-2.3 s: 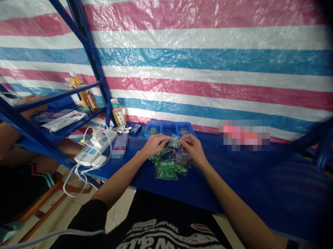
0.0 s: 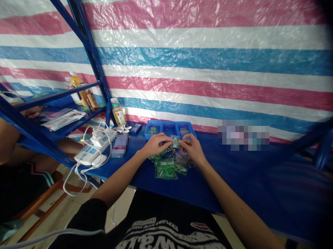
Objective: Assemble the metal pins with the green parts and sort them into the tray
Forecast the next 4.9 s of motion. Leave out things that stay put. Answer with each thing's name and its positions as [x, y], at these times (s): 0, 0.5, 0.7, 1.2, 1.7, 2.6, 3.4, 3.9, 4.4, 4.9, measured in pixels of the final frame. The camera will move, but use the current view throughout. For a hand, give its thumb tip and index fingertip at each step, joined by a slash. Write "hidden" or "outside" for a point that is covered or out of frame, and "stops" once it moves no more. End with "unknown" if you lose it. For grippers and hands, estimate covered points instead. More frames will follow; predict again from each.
small clear bag of green parts: [175, 142] [171, 132] [162, 126] [154, 129] stops
left hand: [171, 144]/[174, 142] [167, 138]/[169, 135] [159, 132]/[161, 128] [156, 130]/[156, 122] [165, 140]/[165, 140] [169, 144]/[170, 144] [169, 144]/[170, 144] [170, 147]/[171, 147] stops
right hand: [179, 141]/[183, 140] [182, 138]/[181, 141] [181, 138]/[181, 140] [181, 138]/[179, 141] [178, 143]/[178, 144] [177, 150]/[175, 151] [178, 149]/[176, 151] [177, 146]/[176, 148] [175, 147]/[173, 148] [175, 148]/[173, 149]

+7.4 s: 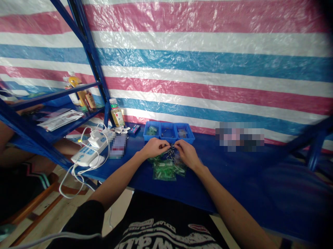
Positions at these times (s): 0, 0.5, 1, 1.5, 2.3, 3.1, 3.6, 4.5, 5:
thin metal pin: [172, 145] [173, 145] [172, 145] [172, 144] [169, 138] hidden hidden hidden hidden
left hand: [169, 148]/[169, 148] [169, 147]/[169, 148] [168, 147]/[168, 147] [168, 146]/[168, 147] [166, 140]/[164, 143] [166, 145]/[166, 146] [167, 147]/[167, 148] [169, 147]/[169, 147] [169, 148]/[170, 147]

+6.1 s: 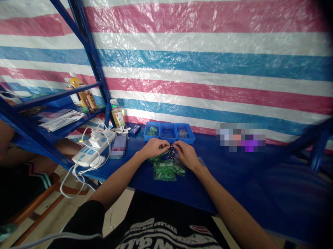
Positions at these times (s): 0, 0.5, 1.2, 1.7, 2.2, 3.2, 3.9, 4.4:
thin metal pin: [172, 145] [172, 145] [172, 145] [172, 145] [172, 145] [172, 144] [167, 135] hidden
left hand: [169, 148]/[169, 148] [169, 148]/[169, 148] [169, 147]/[169, 147] [169, 146]/[169, 147] [169, 146]/[169, 147] [168, 146]/[169, 146] [165, 137]/[164, 139] [165, 139]/[167, 138]

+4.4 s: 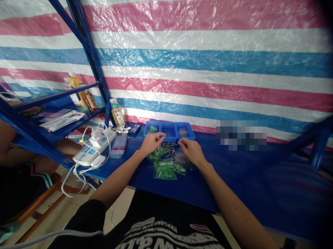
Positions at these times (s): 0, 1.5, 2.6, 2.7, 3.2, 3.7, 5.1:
small clear bag of pale pinkish parts: hidden [173, 146] [175, 143] [174, 142] [173, 142] [174, 142] [180, 136]
left hand: [165, 137]/[167, 136] [172, 148]/[171, 149] [168, 144]/[173, 142] [169, 144]/[173, 142] [171, 143]/[171, 143] [169, 143]/[172, 142] [169, 141]/[171, 138]
right hand: [180, 143]/[179, 145] [174, 147]/[175, 146] [176, 145]/[180, 140] [176, 143]/[179, 142] [175, 144]/[177, 145] [176, 143]/[177, 142] [183, 137]/[182, 137]

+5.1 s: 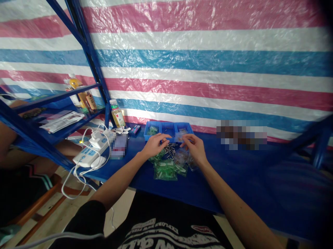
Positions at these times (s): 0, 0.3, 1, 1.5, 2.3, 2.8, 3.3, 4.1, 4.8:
right hand: [184, 137]/[183, 137] [183, 139]/[182, 135] [174, 153]/[171, 151] [175, 152]/[173, 150] [175, 152]/[174, 151] [175, 151]/[174, 150] [176, 150]/[173, 149] [175, 152]/[175, 152] [176, 152]/[175, 152]

